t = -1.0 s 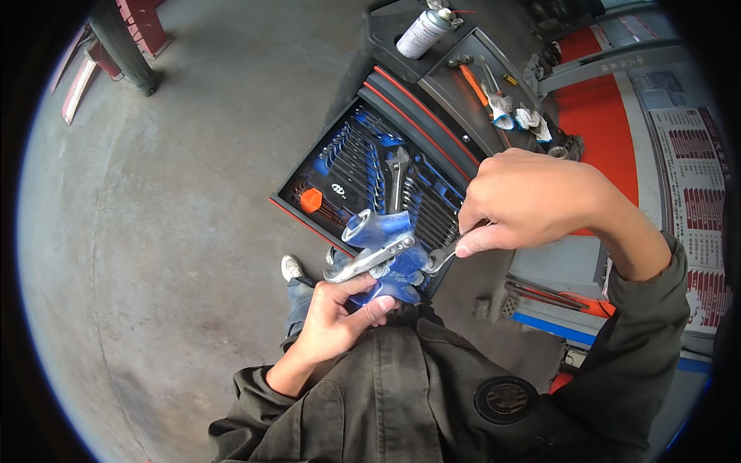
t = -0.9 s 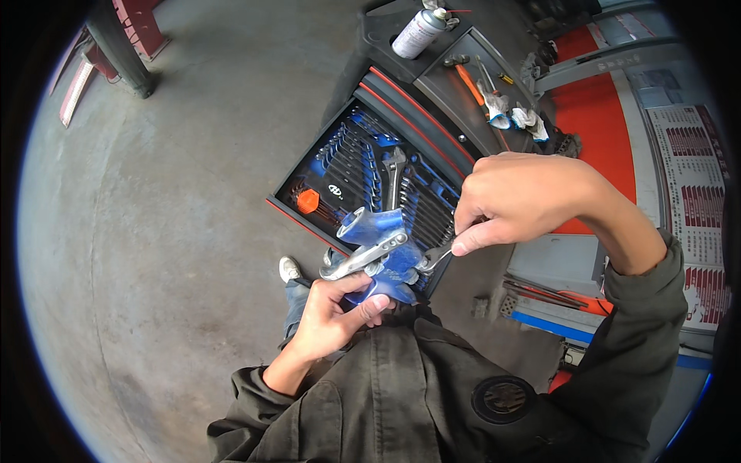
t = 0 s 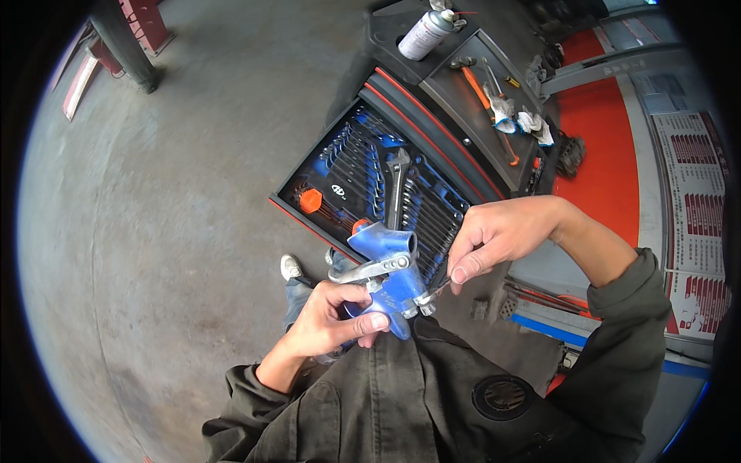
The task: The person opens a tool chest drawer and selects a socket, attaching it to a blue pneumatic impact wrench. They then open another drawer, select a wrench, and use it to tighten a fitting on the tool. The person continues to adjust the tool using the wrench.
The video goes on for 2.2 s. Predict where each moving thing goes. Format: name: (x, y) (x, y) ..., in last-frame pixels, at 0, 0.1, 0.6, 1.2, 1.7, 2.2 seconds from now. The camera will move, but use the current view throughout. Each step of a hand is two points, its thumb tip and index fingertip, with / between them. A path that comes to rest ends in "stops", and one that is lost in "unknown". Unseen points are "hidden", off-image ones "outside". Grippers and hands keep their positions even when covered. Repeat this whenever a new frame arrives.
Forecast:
blue spray gun with silver trigger: (390, 275) (388, 270) (381, 269) (382, 258) (384, 265) (410, 293)
small silver wrench: (443, 286) (441, 281) (431, 277) (425, 267) (419, 274) (444, 303)
left hand: (386, 320)/(385, 320) (385, 316)/(383, 319) (391, 321)/(378, 307) (396, 334)/(366, 294) (390, 307)/(369, 304) (394, 336)/(382, 316)
right hand: (452, 281)/(461, 292) (450, 277)/(460, 290) (441, 275)/(440, 260) (437, 275)/(450, 266) (431, 283)/(432, 275) (474, 311)/(470, 304)

